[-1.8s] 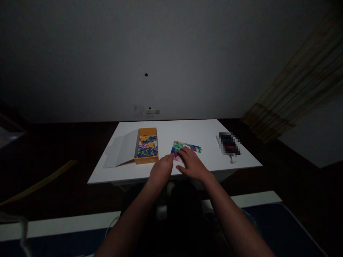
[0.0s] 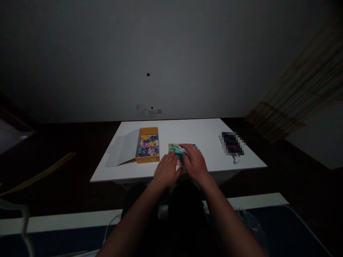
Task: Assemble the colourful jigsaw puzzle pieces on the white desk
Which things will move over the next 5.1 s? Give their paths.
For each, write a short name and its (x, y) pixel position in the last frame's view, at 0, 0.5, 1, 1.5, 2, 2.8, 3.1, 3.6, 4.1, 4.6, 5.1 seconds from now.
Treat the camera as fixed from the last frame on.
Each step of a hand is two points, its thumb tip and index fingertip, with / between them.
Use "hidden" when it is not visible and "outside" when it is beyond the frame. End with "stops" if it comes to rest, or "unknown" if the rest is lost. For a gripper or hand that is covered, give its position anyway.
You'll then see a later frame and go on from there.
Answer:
assembled teal and purple jigsaw section: (181, 152) (179, 158) (179, 155) (179, 158) (180, 158) (180, 158) (180, 158) (180, 157) (178, 158) (179, 163) (181, 160)
left hand: (181, 169)/(178, 156) (179, 177)/(179, 166) (175, 168)/(179, 162) (174, 171)/(179, 166) (176, 172)/(180, 166) (177, 165)/(179, 164) (174, 163)/(175, 162) (171, 159)/(173, 160) (161, 151)/(160, 148) (146, 146)/(147, 135) (172, 173)/(179, 160)
right hand: (185, 156)/(178, 148) (182, 159)/(180, 152) (184, 158)/(181, 154) (185, 175)/(180, 168) (187, 175)/(182, 171) (188, 175)/(184, 167) (189, 173)/(185, 169) (187, 153)/(188, 153) (180, 156)/(178, 149) (178, 175)/(174, 167) (179, 171)/(175, 166)

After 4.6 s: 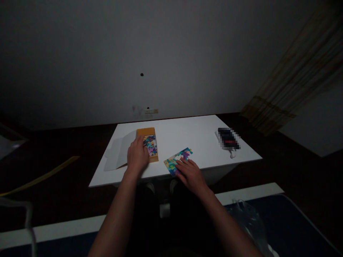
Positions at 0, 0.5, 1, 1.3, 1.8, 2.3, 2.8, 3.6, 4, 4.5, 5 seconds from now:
assembled teal and purple jigsaw section: (177, 161) (180, 158) (176, 160) (185, 153) (182, 159) (183, 163) (181, 164) (185, 163) (184, 164) (184, 162) (186, 165)
left hand: (144, 147)/(144, 136) (171, 171)/(177, 158) (175, 168)/(177, 157) (180, 170)/(180, 156) (179, 175)/(181, 165) (177, 171)/(179, 168) (165, 152)/(166, 149) (177, 173)/(182, 165) (180, 173)/(184, 165) (155, 146)/(156, 144) (141, 148)/(141, 141)
right hand: (178, 173)/(173, 166) (178, 169)/(174, 165) (174, 149)/(170, 148) (150, 138)/(148, 131) (185, 162)/(183, 152) (187, 172)/(182, 165) (184, 172)/(181, 167) (185, 170)/(181, 165) (187, 166)/(183, 161) (186, 167)/(182, 163) (187, 174)/(181, 170)

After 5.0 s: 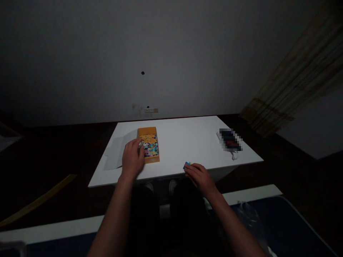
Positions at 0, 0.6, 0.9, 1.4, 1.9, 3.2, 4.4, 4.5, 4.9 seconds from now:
yellow puzzle box: (148, 145) (148, 145) (147, 147) (151, 152) (157, 158) (286, 224) (280, 223) stops
clear plastic bag: hidden hidden hidden hidden (247, 250) (247, 250) (213, 216) (208, 211) (162, 147)
pile of yellow and pink jigsaw pieces: hidden hidden hidden hidden hidden hidden hidden (200, 218) (154, 148)
left hand: (143, 148)/(143, 141) (130, 168)/(132, 165) (120, 174)/(120, 167) (144, 159)/(137, 149) (151, 166)/(145, 153) (168, 197)/(169, 197) (187, 219)/(189, 211) unknown
right hand: (189, 175)/(183, 171) (147, 144)/(147, 138) (156, 150)/(156, 137) (162, 157)/(162, 151) unknown

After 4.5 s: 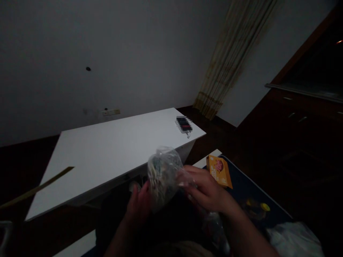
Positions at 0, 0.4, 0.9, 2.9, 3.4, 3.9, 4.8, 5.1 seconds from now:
clear plastic bag: (166, 176) (124, 144) (133, 135) hidden outside outside hidden hidden
pile of yellow and pink jigsaw pieces: (160, 183) (115, 146) (134, 137) (142, 142) (142, 143) (144, 141) (141, 143) (144, 141)
teal-backed jigsaw pieces: hidden hidden hidden (130, 148) (130, 148) (130, 148) (127, 148) (121, 150)
right hand: (181, 185)/(173, 192) (144, 148)/(142, 147) (149, 146)/(141, 138) (146, 147)/(145, 143) (146, 148)/(145, 143) (151, 138)/(151, 134) (145, 151)/(143, 142) (152, 137)/(156, 133)

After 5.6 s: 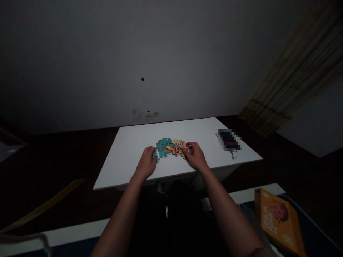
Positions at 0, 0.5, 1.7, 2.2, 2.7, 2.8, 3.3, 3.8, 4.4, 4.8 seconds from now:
teal-backed jigsaw pieces: (157, 153) (163, 154) (163, 154) (162, 157) (163, 157) (164, 158) (169, 163) (171, 172) (147, 145) (145, 140)
left hand: (155, 157)/(157, 148) (168, 144)/(165, 133) unknown

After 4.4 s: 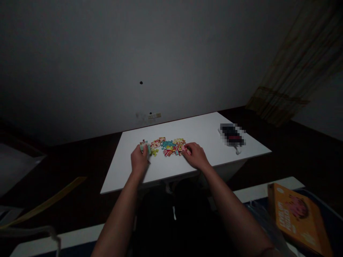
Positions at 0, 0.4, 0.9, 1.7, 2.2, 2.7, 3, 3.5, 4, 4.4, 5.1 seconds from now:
pile of yellow and pink jigsaw pieces: (177, 147) (176, 147) (180, 147) (180, 146) (187, 147) (189, 147) stops
teal-backed jigsaw piece: (168, 145) (168, 145) (168, 145) (168, 145) (168, 145) (175, 145) (176, 144) (168, 144) (171, 144) (173, 145) (173, 148)
left hand: (146, 146)/(146, 151) (144, 142)/(144, 144) (143, 143)/(143, 146) (144, 145)/(145, 143) (156, 147)/(159, 143) (172, 145)/(172, 144) (173, 146)/(172, 144) (166, 146)/(165, 146) (165, 144)/(167, 144) (166, 150)/(173, 146) (168, 148)/(171, 147)
right hand: (184, 150)/(184, 147) (184, 150)/(185, 146) (190, 147)/(192, 141) (169, 155)/(167, 149) (181, 158)/(177, 154) (180, 157)/(178, 155) (177, 161)/(172, 155) (180, 158)/(177, 157) (181, 158)/(178, 158) stops

